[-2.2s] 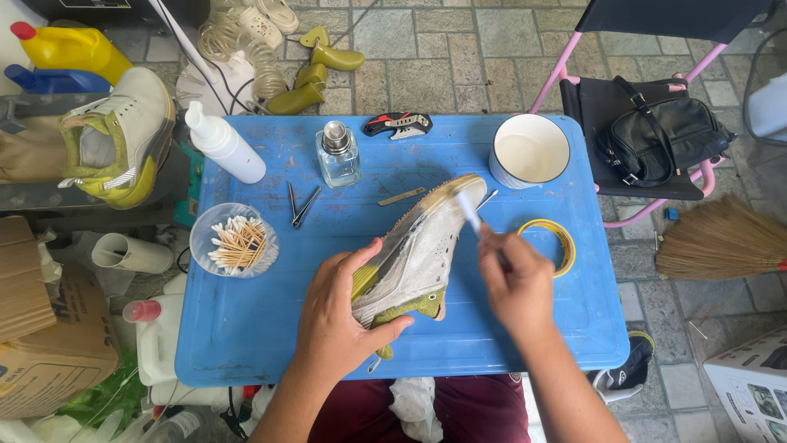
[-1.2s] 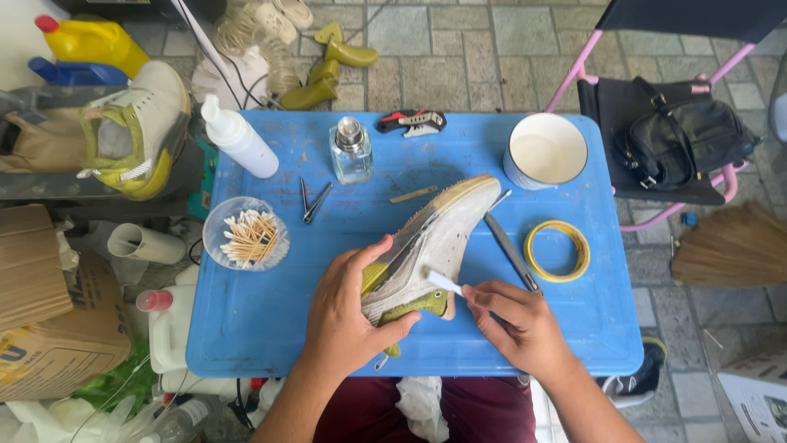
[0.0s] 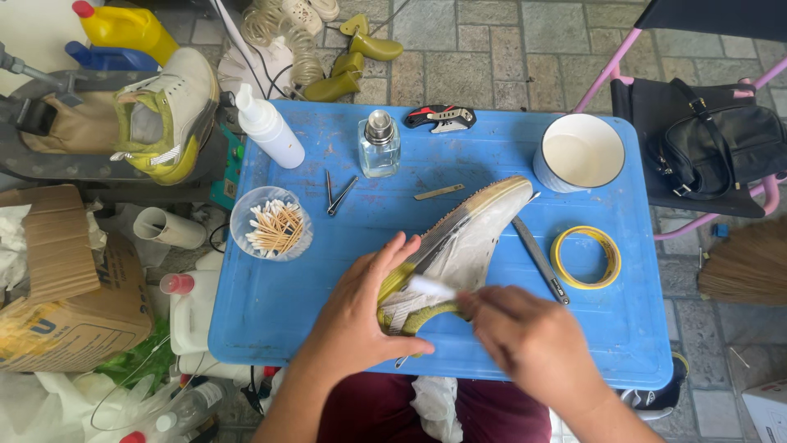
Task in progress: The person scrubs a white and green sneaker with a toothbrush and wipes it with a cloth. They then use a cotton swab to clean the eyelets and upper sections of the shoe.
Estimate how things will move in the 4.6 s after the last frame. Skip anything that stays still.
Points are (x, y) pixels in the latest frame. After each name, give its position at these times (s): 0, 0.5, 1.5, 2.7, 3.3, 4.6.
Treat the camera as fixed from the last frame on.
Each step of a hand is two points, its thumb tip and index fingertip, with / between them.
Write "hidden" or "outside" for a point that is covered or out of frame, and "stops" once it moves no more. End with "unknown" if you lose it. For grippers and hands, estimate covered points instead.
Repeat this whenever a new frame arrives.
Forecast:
white and green sneaker: (451, 255) (445, 257) (441, 254) (446, 250) (444, 253) (432, 265)
white toothbrush: (465, 297) (459, 295) (497, 259) (533, 241) (596, 270) (598, 269)
white cloth: (437, 407) (437, 407) (437, 407) (437, 407) (437, 407) (490, 251)
left hand: (432, 354)/(400, 232) (415, 360)/(390, 227) (429, 303)/(365, 207) (437, 303)/(374, 210) (436, 304)/(372, 212) (420, 316)/(364, 222)
right hand: (478, 322)/(467, 301) (486, 321)/(461, 298) (498, 270)/(500, 270) (525, 256)/(531, 241) (595, 280)/(598, 267) (485, 265)/(497, 248)

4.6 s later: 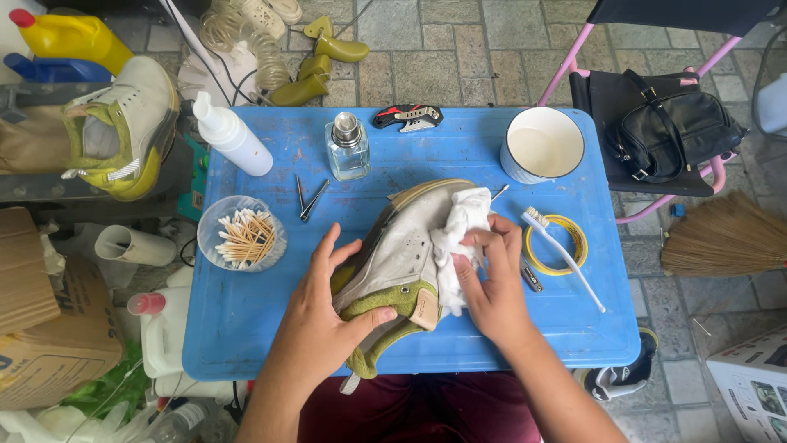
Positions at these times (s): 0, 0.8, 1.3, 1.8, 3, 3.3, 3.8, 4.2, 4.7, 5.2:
white and green sneaker: (403, 261) (418, 237) (396, 278) (415, 275) (417, 245) (419, 242) (420, 233) (418, 243) (415, 235) (417, 226)
white cloth: (457, 244) (401, 287) (451, 245) (469, 217) (428, 274) (414, 273) (423, 260) (415, 280) (410, 264) (421, 251)
left hand: (394, 313)/(332, 222) (403, 333)/(344, 237) (405, 333)/(348, 239) (407, 336)/(349, 245) (406, 352)/(324, 238) stops
right hand: (456, 258)/(467, 241) (389, 338)/(394, 277) (414, 279)/(409, 242) (445, 237)/(452, 214) (387, 322)/(380, 289) (392, 333)/(379, 310) (394, 318)/(384, 294) (391, 327)/(384, 301) (392, 313)/(377, 291) (405, 305)/(375, 286)

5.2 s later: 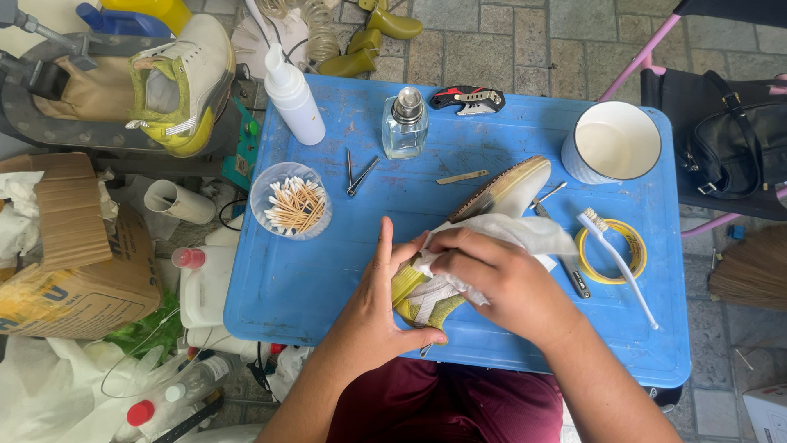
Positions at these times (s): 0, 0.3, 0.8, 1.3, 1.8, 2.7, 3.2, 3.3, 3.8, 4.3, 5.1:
white and green sneaker: (473, 215) (469, 234) (483, 216) (464, 245) (441, 256) (454, 270) (446, 270) (449, 271) (468, 261) (469, 254) (454, 245)
white cloth: (494, 244) (473, 277) (477, 271) (535, 202) (486, 243) (609, 234) (564, 247) (560, 261) (589, 247) (498, 311) (513, 267)
left hand: (447, 342)/(379, 221) (444, 340)/(382, 220) (443, 338)/(385, 219) (451, 336)/(392, 217) (454, 324)/(391, 215) (391, 288)/(387, 222) (383, 281)/(391, 233) (384, 283)/(393, 237) (419, 318)/(413, 303) (453, 290)/(420, 302) (446, 266)/(431, 267)
right hand: (453, 296)/(425, 273) (435, 328)/(408, 307) (426, 323)/(423, 285) (492, 225)/(506, 200) (446, 273)/(462, 247) (568, 239)/(579, 232) (518, 273)/(529, 237) (514, 292)/(532, 248) (560, 260)/(602, 232) (470, 334)/(489, 298) (476, 293)/(492, 252)

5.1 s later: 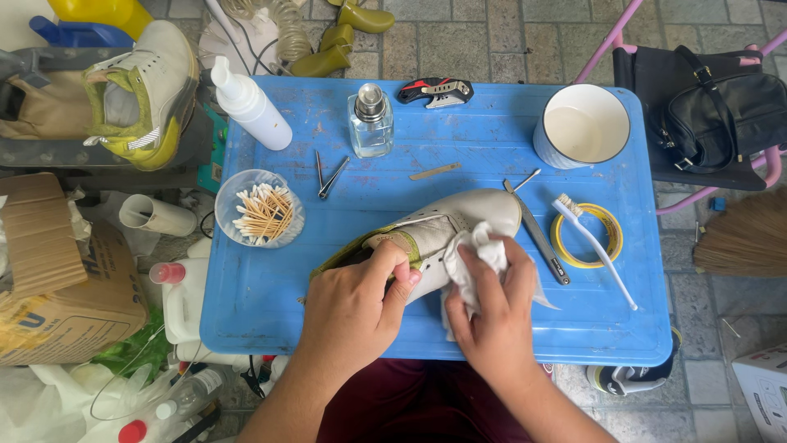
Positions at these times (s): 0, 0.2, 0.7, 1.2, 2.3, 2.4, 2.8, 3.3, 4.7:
white and green sneaker: (422, 246) (428, 242) (418, 243) (420, 239) (433, 257) (437, 258) (442, 264) (436, 263) (424, 271)
white toothbrush: (600, 249) (600, 249) (600, 249) (600, 249) (600, 249) (600, 249) (607, 253) (673, 213) (469, 262)
white cloth: (483, 265) (446, 309) (492, 271) (425, 306) (433, 398) stops
left hand: (416, 268)/(401, 269) (406, 258)/(388, 260) (392, 247)/(376, 243) (393, 244)/(375, 235) (430, 302)/(419, 283) (428, 299)/(418, 283) (440, 315)/(414, 282) (438, 313)/(398, 249) (437, 311)/(394, 269)
right hand: (451, 292)/(464, 251) (432, 342)/(432, 304) (472, 282)/(502, 251) (414, 338)/(408, 297) (474, 421)/(446, 395) outside/(486, 423) (594, 261)/(617, 239) (657, 215)/(668, 208) (497, 278)/(486, 259)

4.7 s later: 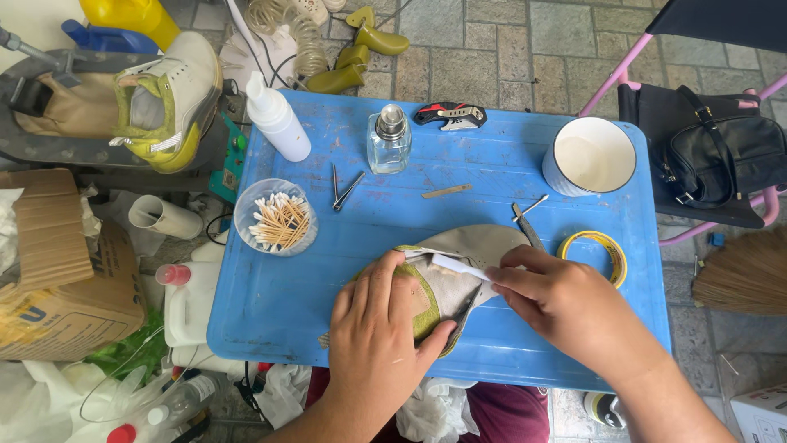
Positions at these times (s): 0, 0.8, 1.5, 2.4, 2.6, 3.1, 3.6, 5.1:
white and green sneaker: (437, 283) (436, 280) (437, 281) (434, 282) (436, 281) (438, 283) (436, 283) (454, 279)
white toothbrush: (487, 276) (488, 273) (469, 274) (478, 290) (497, 278) (473, 259) (497, 277) (624, 167)
left hand: (447, 324)/(408, 280) (445, 325)/(405, 297) (445, 325)/(407, 297) (446, 331)/(410, 296) (446, 332)/(412, 297) (442, 339)/(412, 306) (443, 345)/(416, 306) (440, 343)/(419, 315)
right hand: (506, 294)/(496, 275) (511, 305)/(491, 279) (476, 296)/(471, 283) (500, 316)/(480, 296) (523, 299)/(503, 284) (494, 280)/(473, 263) (517, 291)/(499, 283) (634, 178)/(623, 172)

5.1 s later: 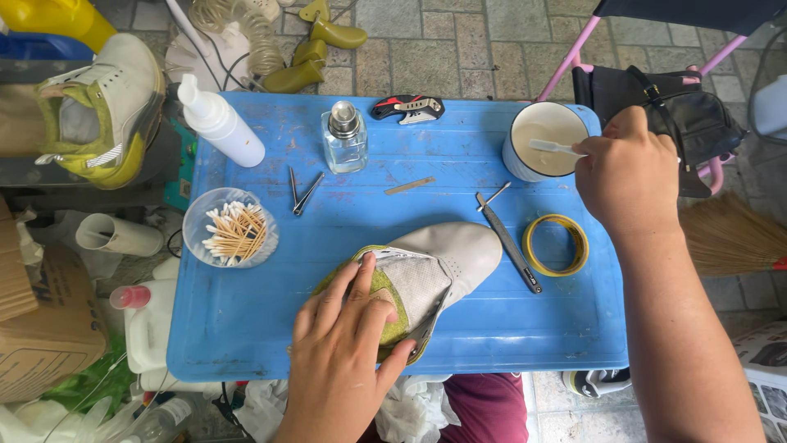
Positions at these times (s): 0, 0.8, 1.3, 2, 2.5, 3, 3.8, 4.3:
white and green sneaker: (418, 278) (410, 278) (407, 284) stops
white toothbrush: (578, 151) (552, 189) (473, 266) (458, 260) (468, 267) (447, 288) (469, 279) (458, 271)
left hand: (409, 345)/(384, 319) (424, 335)/(378, 266) (429, 353)/(377, 259) (432, 353)/(362, 257) (430, 353)/(363, 257) (427, 359)/(372, 258) (421, 357)/(377, 257) (421, 359)/(362, 255)
right hand: (592, 161)/(581, 155) (561, 208)/(555, 191) (485, 287)/(469, 273) (473, 274)/(460, 260) (481, 284)/(469, 270) (471, 300)/(464, 292) (475, 299)/(466, 287) (475, 275)/(468, 268)

